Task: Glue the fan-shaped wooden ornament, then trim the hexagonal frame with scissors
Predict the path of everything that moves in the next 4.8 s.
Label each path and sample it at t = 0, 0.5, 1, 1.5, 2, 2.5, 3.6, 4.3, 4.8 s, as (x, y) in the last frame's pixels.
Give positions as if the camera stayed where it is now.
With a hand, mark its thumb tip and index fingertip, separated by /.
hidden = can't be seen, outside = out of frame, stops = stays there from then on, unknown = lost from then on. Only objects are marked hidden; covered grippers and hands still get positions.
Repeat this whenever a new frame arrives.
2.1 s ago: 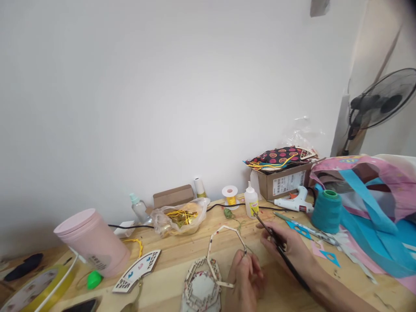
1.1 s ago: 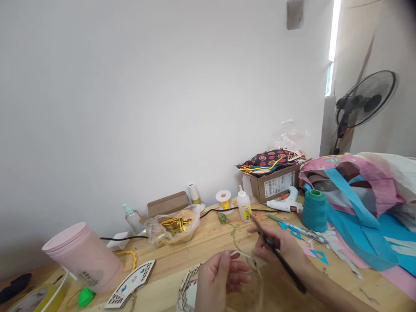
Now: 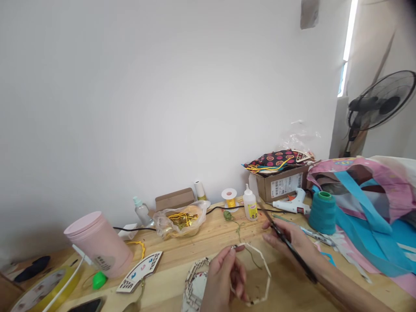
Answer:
thin wooden polygon frame: (251, 273) (246, 267) (253, 273) (244, 256) (242, 253) (243, 258) (257, 285) (252, 266) (250, 267)
large black-handled scissors: (282, 237) (275, 247) (282, 236) (268, 249) (270, 244) (267, 250) (275, 260) (281, 248) (281, 244)
left hand: (239, 246)/(246, 250) (236, 244)/(243, 247) (241, 248)/(248, 253) (241, 248)/(249, 264) (242, 250)/(249, 255) (241, 248)/(241, 272) (248, 253)/(254, 257) (243, 247)/(253, 251) (241, 248)/(253, 250)
right hand: (261, 236)/(264, 233) (259, 242)/(253, 232) (264, 235)/(264, 230) (270, 249)/(256, 236) (271, 245)/(260, 233) (272, 251)/(256, 237) (260, 259)/(248, 243) (259, 240)/(256, 231) (259, 246)/(257, 233)

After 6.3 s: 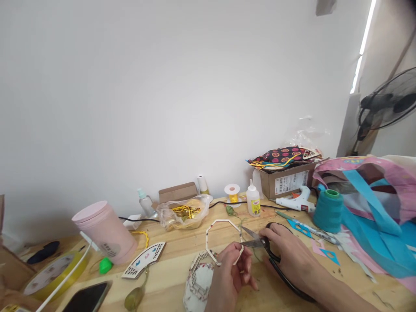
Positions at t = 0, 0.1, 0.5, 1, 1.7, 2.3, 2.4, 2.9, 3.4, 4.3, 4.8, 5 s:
left hand: (241, 248)/(250, 254) (242, 250)/(249, 254) (244, 244)/(249, 260) (247, 248)/(246, 261) (253, 257)/(254, 268) (243, 243)/(245, 259) (242, 244)/(244, 258) (242, 242)/(244, 256) (239, 247)/(248, 250) (242, 246)/(249, 255) (242, 247)/(251, 256) (243, 247)/(250, 258)
right hand: (275, 255)/(260, 242) (275, 254)/(260, 243) (274, 251)/(262, 245) (272, 250)/(264, 248) (272, 241)/(266, 236) (276, 254)/(263, 249) (276, 254)/(264, 249) (278, 254)/(265, 248) (276, 256)/(266, 252) (276, 251)/(267, 251) (278, 252)/(268, 252) (280, 251)/(269, 251)

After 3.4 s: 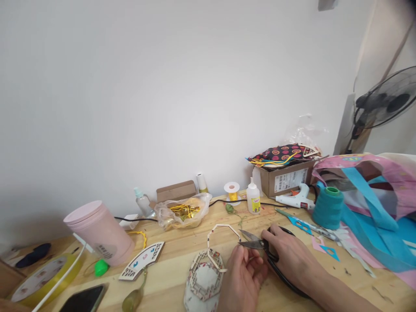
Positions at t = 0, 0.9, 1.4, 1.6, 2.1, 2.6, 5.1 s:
thin wooden polygon frame: (224, 248) (226, 250) (226, 249) (227, 249) (226, 249) (225, 250) (243, 258)
left hand: (241, 245)/(250, 249) (244, 244)/(252, 253) (244, 245)/(253, 254) (244, 246)/(253, 257) (245, 245)/(252, 254) (244, 244)/(253, 253) (258, 261)/(254, 252)
right hand: (277, 253)/(267, 249) (277, 249)/(268, 249) (280, 250)/(269, 249) (281, 249)/(270, 248) (281, 248)/(270, 249) (281, 248)/(270, 248) (259, 243)/(268, 257)

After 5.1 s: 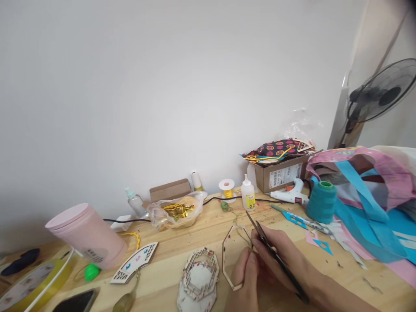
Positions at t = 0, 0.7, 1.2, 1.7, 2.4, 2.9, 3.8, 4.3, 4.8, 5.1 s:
thin wooden polygon frame: (237, 257) (238, 257) (231, 251) (220, 248) (218, 253) (223, 250) (217, 249) stops
large black-handled scissors: (269, 246) (269, 252) (276, 237) (267, 242) (266, 229) (270, 238) (264, 246) stops
left hand: (251, 259)/(249, 249) (257, 268)/(252, 251) (250, 250)/(264, 267) (242, 245)/(249, 252) (248, 252)/(258, 263) (244, 246)/(254, 259) (237, 245)/(243, 247) stops
right hand: (252, 241)/(261, 254) (253, 243)/(262, 259) (261, 232)/(260, 242) (273, 242)/(263, 240) (271, 228)/(265, 226) (268, 244)/(257, 234) (269, 247)/(261, 246) (272, 246)/(263, 245) (275, 250)/(265, 248) (275, 246)/(264, 245)

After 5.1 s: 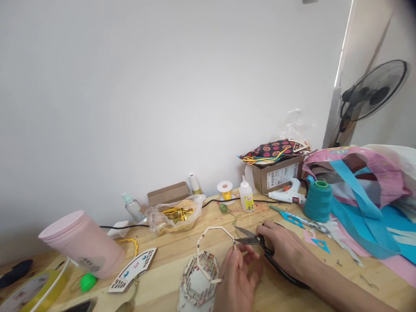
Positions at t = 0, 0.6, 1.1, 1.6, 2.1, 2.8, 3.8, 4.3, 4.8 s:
thin wooden polygon frame: (216, 254) (217, 254) (214, 255) (215, 253) (217, 254) (217, 255) (221, 256) (228, 260) (242, 254)
large black-handled scissors: (264, 244) (265, 248) (265, 244) (264, 246) (264, 245) (264, 245) (267, 244) (272, 230) (276, 236)
left hand: (237, 247)/(245, 247) (237, 247)/(245, 250) (237, 246)/(248, 253) (236, 246)/(246, 250) (238, 247)/(248, 252) (240, 248)/(250, 257) (242, 249)/(253, 261) (255, 257)/(267, 270) (261, 266)/(256, 294)
right hand: (274, 247)/(264, 246) (276, 249)/(266, 250) (276, 247)/(265, 246) (276, 251)/(265, 250) (274, 247)/(264, 248) (277, 246)/(266, 247) (275, 241)/(266, 243) (280, 230)/(269, 226) (255, 237)/(249, 226)

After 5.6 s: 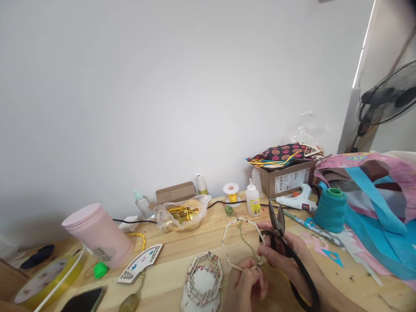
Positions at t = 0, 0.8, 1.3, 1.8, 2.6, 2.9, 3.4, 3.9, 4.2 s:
thin wooden polygon frame: (244, 245) (245, 242) (248, 266) (246, 270) (264, 289) (246, 255) (251, 254) (246, 252) (244, 251)
large black-handled scissors: (284, 244) (285, 246) (286, 265) (281, 273) (291, 271) (276, 245) (268, 253) stops
left hand: (257, 268)/(259, 286) (252, 262)/(253, 283) (250, 258)/(246, 274) (254, 259)/(256, 276) (261, 276)/(270, 288) (247, 249)/(252, 261) (247, 249)/(251, 270) (245, 247)/(250, 273) (244, 247)/(249, 272)
right hand: (260, 244)/(257, 227) (258, 245)/(257, 231) (265, 259)/(262, 261) (265, 274)/(261, 269) (274, 267)/(263, 262) (271, 248)/(262, 234) (276, 254)/(260, 246) (276, 255)/(262, 250) (279, 257)/(264, 249)

